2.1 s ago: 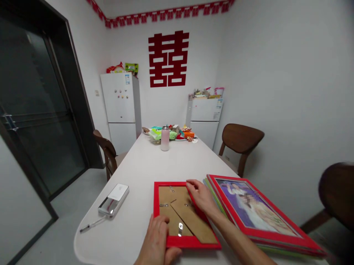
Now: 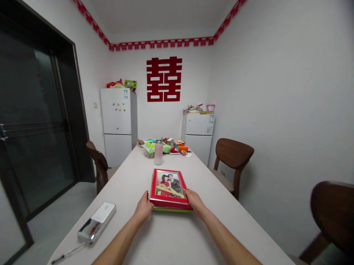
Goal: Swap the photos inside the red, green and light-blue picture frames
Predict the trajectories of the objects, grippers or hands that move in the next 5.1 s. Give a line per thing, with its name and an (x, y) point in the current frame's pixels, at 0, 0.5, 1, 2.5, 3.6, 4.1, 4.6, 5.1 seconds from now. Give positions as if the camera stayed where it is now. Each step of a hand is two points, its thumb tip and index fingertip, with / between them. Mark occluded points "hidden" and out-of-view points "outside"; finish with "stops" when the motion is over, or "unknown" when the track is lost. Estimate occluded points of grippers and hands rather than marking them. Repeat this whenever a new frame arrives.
red picture frame (red-dress couple photo): (169, 187) (168, 190) (168, 190) (169, 187) outside outside outside (181, 259)
red picture frame (purple photo): (170, 207) (171, 186) stops
brown backing board with stand: hidden hidden hidden hidden outside outside (183, 264) (180, 256)
right hand: (188, 188)/(186, 186) (196, 208)/(195, 204) (196, 209)/(198, 199) (170, 189)/(172, 193) (218, 252)/(210, 226) (208, 260)/(199, 235) (203, 256)/(195, 246) (199, 245)/(196, 242)

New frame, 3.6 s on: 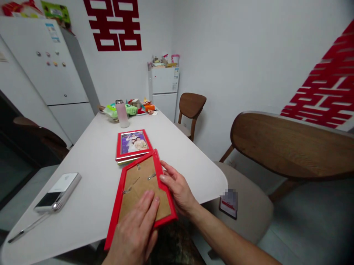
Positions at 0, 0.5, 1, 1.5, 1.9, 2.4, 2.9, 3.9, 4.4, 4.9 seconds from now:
red picture frame (red-dress couple photo): (141, 196) (144, 194) (145, 193) (142, 190) (142, 191) stops
brown backing board with stand: (142, 194) (144, 194) (145, 192) (142, 189) stops
left hand: (150, 223)/(160, 201) (163, 216)/(166, 202) (154, 228)/(151, 202) (142, 226)/(140, 200) (141, 226)/(140, 200) (142, 227)/(140, 200) (142, 226)/(138, 202) (141, 231)/(136, 213) (140, 232)/(136, 213) (140, 225)/(136, 203)
right hand: (162, 174)/(160, 160) (162, 182)/(157, 170) (159, 181)/(154, 178) (156, 176)/(155, 175) (153, 187)/(149, 185) (144, 204)/(141, 203) (142, 208)/(140, 205) (129, 174)/(132, 175) (135, 174)/(135, 172) (148, 195)/(143, 182)

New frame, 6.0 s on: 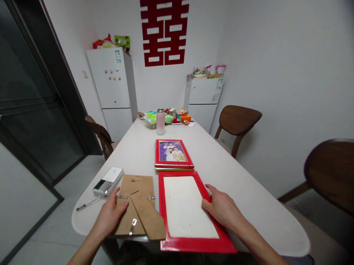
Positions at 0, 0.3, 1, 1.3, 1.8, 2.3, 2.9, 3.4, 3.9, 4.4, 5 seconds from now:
red picture frame (red-dress couple photo): (187, 208) (196, 209) (195, 209) (195, 209) stops
photo of couple in red dress and dark suit: (187, 206) (194, 207) (169, 189) (159, 205) (162, 206) (162, 205) (167, 181) (199, 203) (193, 204) (190, 207) (191, 208)
left hand: (127, 200)/(123, 188) (138, 203)/(135, 185) (168, 212)/(168, 187) (141, 217)/(141, 196) (142, 222)/(145, 206) (160, 237)/(164, 210) (160, 204)/(160, 185) (174, 217)/(173, 194) (191, 247)/(188, 219) (163, 250)/(162, 212) (135, 233)/(133, 206)
right hand: (207, 198)/(204, 185) (211, 198)/(211, 179) (210, 194)/(208, 179) (211, 195)/(207, 186) (207, 194)/(207, 185) (175, 195)/(175, 185) (180, 184)/(176, 176) (206, 188)/(200, 176) unknown

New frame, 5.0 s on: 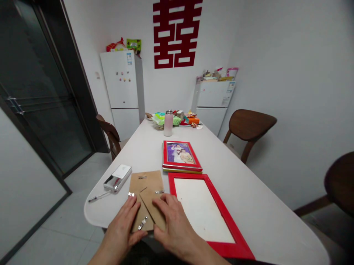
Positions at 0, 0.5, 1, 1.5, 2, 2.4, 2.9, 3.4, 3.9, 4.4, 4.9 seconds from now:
red picture frame (red-dress couple photo): (201, 211) (201, 211) (198, 206) (195, 204) (197, 204) (197, 204) (195, 204) stops
brown backing board with stand: (147, 200) (199, 207) (198, 206) (195, 203) (196, 204) (197, 204) (195, 202) (194, 202) stops
left hand: (143, 228)/(142, 203) (201, 246)/(193, 211) (200, 235)/(195, 212) (198, 248)/(189, 211) (194, 254)/(190, 217) (192, 254)/(189, 215) (189, 255)/(187, 217) (190, 256)/(188, 219) (190, 257)/(188, 221) (190, 258)/(188, 219) (192, 258)/(190, 218)
right hand: (160, 228)/(153, 203) (222, 235)/(208, 214) (221, 231)/(211, 214) (211, 206)/(205, 200) (210, 196)/(205, 196) (212, 198)/(206, 200) (203, 230)/(194, 230) (196, 228)/(192, 230) (194, 228)/(193, 230) (189, 208)/(184, 208) (175, 196)/(175, 201)

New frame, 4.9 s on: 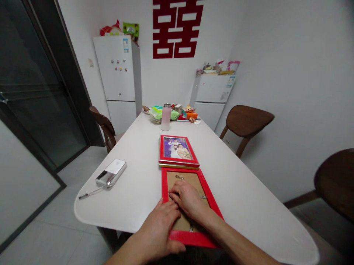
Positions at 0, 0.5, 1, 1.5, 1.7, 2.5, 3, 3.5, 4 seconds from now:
red picture frame (red-dress couple photo): (190, 204) (190, 205) (190, 208) (191, 207) (196, 201) (244, 195) (237, 187) stops
brown backing board with stand: (189, 202) (190, 203) (190, 207) (191, 206) (196, 199) hidden hidden hidden hidden
photo of couple in red dress and dark suit: hidden hidden hidden hidden hidden (243, 193) (236, 184) stops
left hand: (186, 256)/(185, 216) (185, 256)/(181, 221) outside/(182, 229) (212, 245)/(213, 221) (201, 237)/(209, 206) (235, 225)/(230, 196) (227, 212)/(224, 195) (177, 171)/(175, 158) (170, 174)/(168, 168)
right hand: (171, 192)/(170, 197) (179, 172)/(180, 175) (188, 173)/(188, 176) (217, 195)/(212, 187) (225, 195)/(212, 190) (255, 187)/(251, 180) (248, 180)/(245, 176) (212, 167)/(210, 161) (203, 159)/(199, 156)

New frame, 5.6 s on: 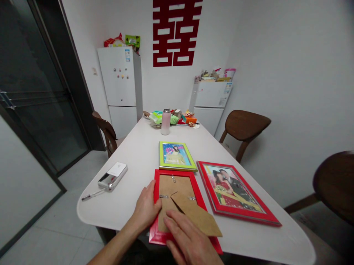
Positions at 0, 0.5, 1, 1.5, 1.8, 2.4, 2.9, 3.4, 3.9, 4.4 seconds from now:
brown backing board with stand: (181, 206) (181, 207) (180, 206) (178, 206) (178, 206) (178, 204) (179, 205) (149, 199) (133, 202) (129, 199)
left hand: (159, 199)/(156, 180) (159, 200)/(157, 180) (158, 200)/(156, 180) (157, 201)/(156, 182) (157, 201)/(156, 181) (158, 200)/(156, 182) (160, 199)/(156, 181) (138, 183)/(141, 181) (125, 189)/(124, 183) (155, 206)/(153, 185)
right hand: (173, 239)/(162, 218) (197, 199)/(191, 198) (180, 195)/(176, 196) (168, 186)/(168, 186) (172, 180)/(171, 178) (179, 227)/(175, 227) (183, 209)/(177, 196) (182, 199)/(180, 189) (198, 198)/(194, 185) (199, 190)/(202, 174)

